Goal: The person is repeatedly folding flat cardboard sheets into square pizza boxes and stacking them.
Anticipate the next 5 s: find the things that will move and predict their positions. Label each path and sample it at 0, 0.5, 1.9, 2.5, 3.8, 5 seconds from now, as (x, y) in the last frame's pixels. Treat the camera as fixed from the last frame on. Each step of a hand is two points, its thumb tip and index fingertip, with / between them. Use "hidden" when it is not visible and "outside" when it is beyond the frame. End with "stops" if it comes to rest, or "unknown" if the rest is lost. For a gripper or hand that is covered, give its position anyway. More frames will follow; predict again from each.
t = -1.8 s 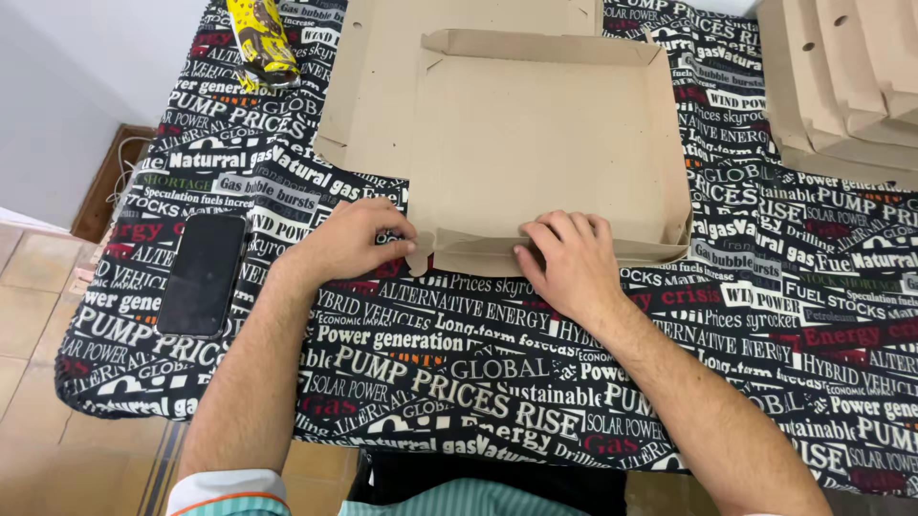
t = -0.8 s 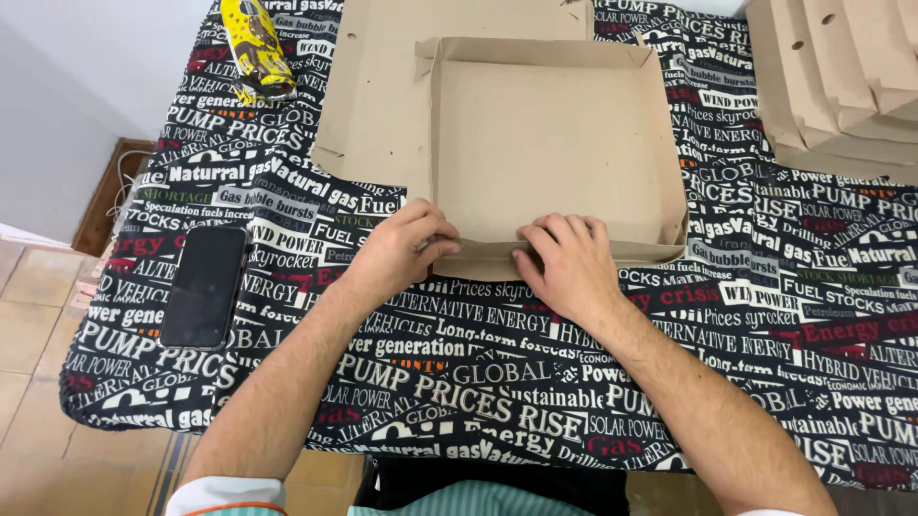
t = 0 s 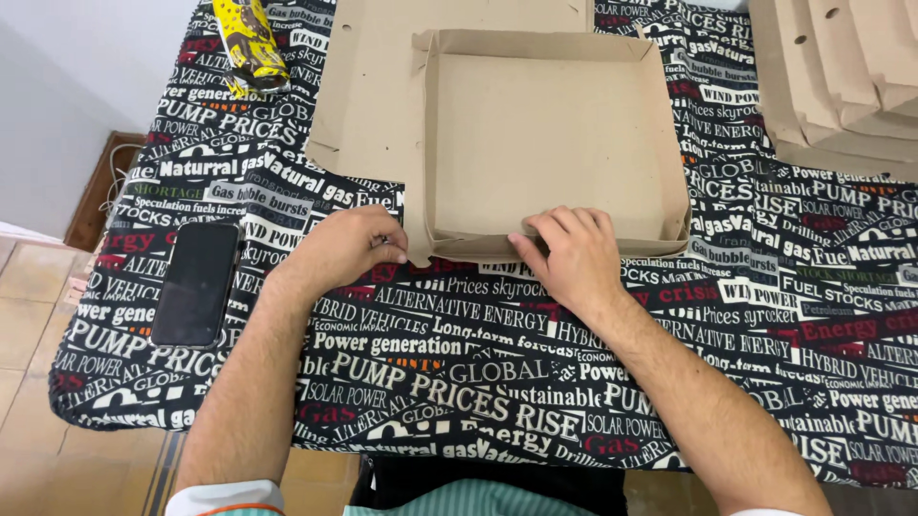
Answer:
folded cardboard pizza box lid: (548, 143) (548, 142) (540, 169) (524, 114) (543, 122) (548, 120)
left hand: (406, 259)/(401, 250) (417, 253)/(415, 244) (398, 203)/(412, 176) (467, 249)/(488, 222) (398, 203)/(401, 195) (404, 191)/(399, 188)
right hand: (514, 236)/(528, 224) (513, 236)/(529, 224) (487, 292)/(502, 279) (530, 265)/(544, 229) (524, 244)/(537, 211) (523, 247)/(536, 213)

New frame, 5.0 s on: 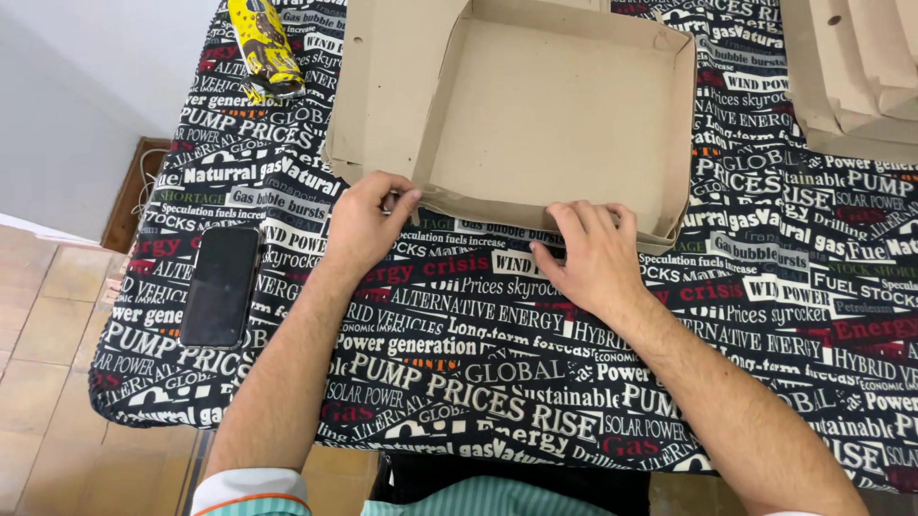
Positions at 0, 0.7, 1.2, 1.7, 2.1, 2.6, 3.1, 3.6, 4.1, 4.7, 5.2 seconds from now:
folded cardboard pizza box lid: (559, 118) (557, 117) (556, 116) (563, 119) (559, 120) (570, 122) (576, 124) (580, 110) (743, 60) (579, 136) (585, 114)
folded cardboard pizza box base: hidden hidden hidden hidden hidden hidden hidden (554, 148) (557, 127) (572, 114) (574, 135)
left hand: (416, 194)/(411, 190) (387, 194)/(406, 187) (413, 205)/(411, 194) (427, 206)/(422, 200) (430, 206)/(424, 189) (443, 225)/(445, 207) (454, 231)/(459, 219) (455, 234)/(462, 218) (458, 236)/(459, 217) (465, 234)/(434, 206) (438, 206)/(434, 185)
right hand: (536, 246)/(549, 212) (536, 246)/(550, 212) (537, 247)/(550, 213) (537, 248)/(550, 213) (534, 243)/(550, 213) (555, 226)/(563, 222) (570, 219)/(565, 221) (593, 203)/(589, 208) (868, 92)/(855, 100) (572, 240)/(576, 221) (593, 206)/(584, 216)

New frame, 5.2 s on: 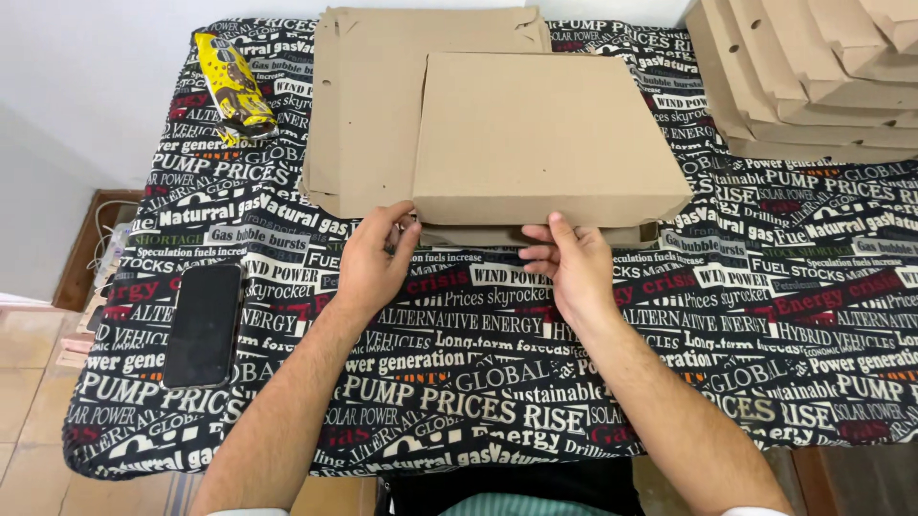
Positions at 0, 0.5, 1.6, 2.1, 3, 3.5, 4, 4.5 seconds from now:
folded cardboard pizza box lid: (541, 136) (538, 140) (541, 146) (537, 146) (491, 127) (535, 37) (485, 160) (479, 162)
folded cardboard pizza box base: (534, 155) (534, 153) (538, 157) (537, 157) (490, 141) (536, 28) (472, 138) (478, 145)
left hand: (417, 227)/(411, 208) (420, 230)/(419, 213) (431, 241)/(429, 222) (438, 251)/(437, 221) (393, 224)/(371, 183) (374, 205)/(308, 161) (368, 204)/(381, 183) (408, 228)/(397, 208)
right hand: (556, 216)/(550, 226) (551, 225)/(534, 239) (506, 261)/(498, 248) (622, 200)/(648, 182) (559, 240)/(590, 172) (626, 195)/(664, 164) (636, 184)/(607, 197) (512, 248)/(508, 246)

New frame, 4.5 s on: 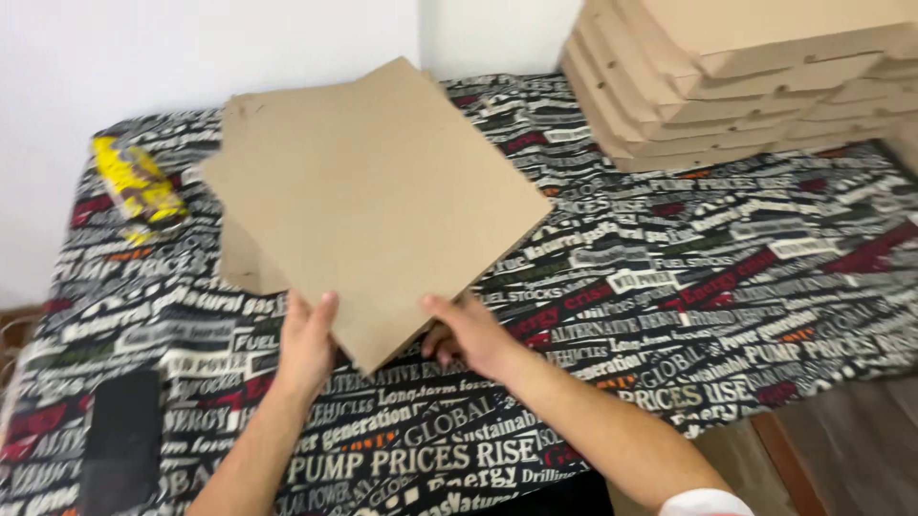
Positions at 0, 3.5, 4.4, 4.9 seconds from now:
folded cardboard pizza box lid: (380, 222) outside hidden hidden
folded cardboard pizza box base: (376, 208) outside hidden hidden
pair of flat cardboard box sheets: (251, 236) (251, 236) (349, 153) (333, 161)
left hand: (327, 294)/(316, 276) (406, 258)/(399, 254) (401, 283)/(398, 282) (388, 288)/(387, 286)
right hand: (428, 295)/(430, 292) (717, 160)/(729, 140) (429, 234)/(431, 222) (420, 235)/(418, 227)

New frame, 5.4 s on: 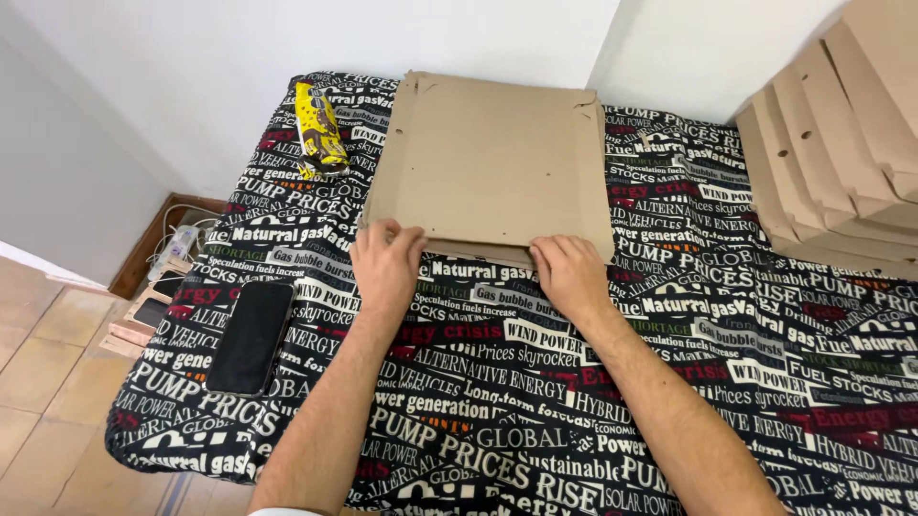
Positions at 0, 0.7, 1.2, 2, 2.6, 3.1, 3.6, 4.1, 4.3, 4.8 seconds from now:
pair of flat cardboard box sheets: (491, 162) (496, 162) (497, 165) (522, 181) (534, 195) (471, 181) stops
left hand: (423, 242)/(417, 233) (433, 239)/(426, 239) (447, 243)/(443, 239) (413, 265)/(415, 234) (434, 273)/(448, 250) (464, 279)/(454, 273) (478, 290)/(470, 282) (485, 286)/(474, 277) (490, 277)/(476, 273) (483, 266)/(475, 264)
right hand: (531, 252)/(532, 244) (541, 243)/(544, 238) (536, 252)/(540, 242) (571, 252)/(572, 245) (502, 293)/(496, 291) (550, 263)/(540, 258) (532, 289)/(526, 279) (523, 297)/(527, 285) (521, 295)/(528, 285) (502, 289)/(507, 256)

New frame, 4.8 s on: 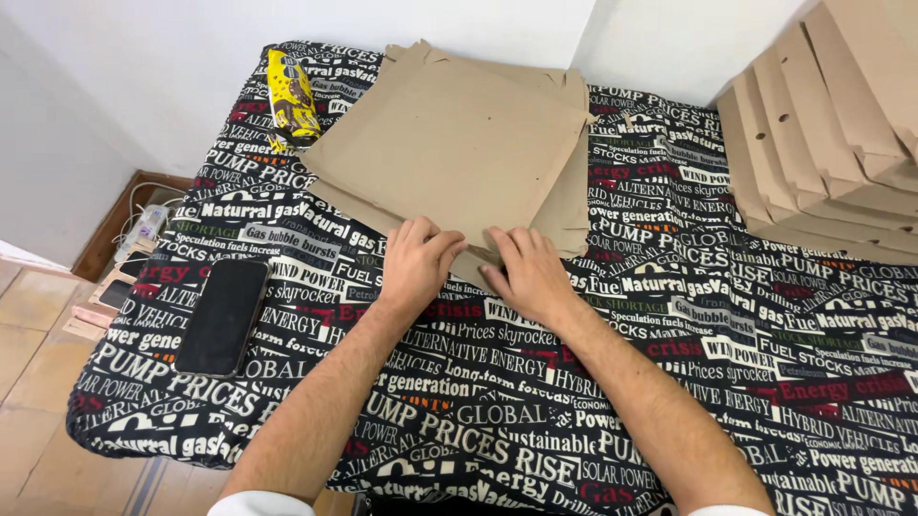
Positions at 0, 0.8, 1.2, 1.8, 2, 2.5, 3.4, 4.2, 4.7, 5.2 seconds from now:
pair of flat cardboard box sheets: (452, 149) (456, 148) (476, 157) (486, 161) (487, 162) (489, 159) (487, 160) (491, 163) (495, 160) (524, 155)
left hand: (465, 243)/(458, 240) (482, 285)/(478, 270) (486, 278)/(478, 272) (472, 291)/(451, 287) (477, 292)/(454, 290) (490, 281)/(471, 277) (481, 284)/(470, 260) (407, 227)/(415, 218) (402, 228)/(403, 200) (405, 229)/(402, 200)
right hand: (484, 266)/(489, 233) (532, 240)/(520, 220) (526, 253)/(524, 244) (515, 265)/(502, 237) (519, 264)/(504, 236) (514, 265)/(499, 244) (511, 265)/(498, 248) (482, 278)/(513, 274) (517, 271)/(549, 273) (580, 247)/(612, 254)

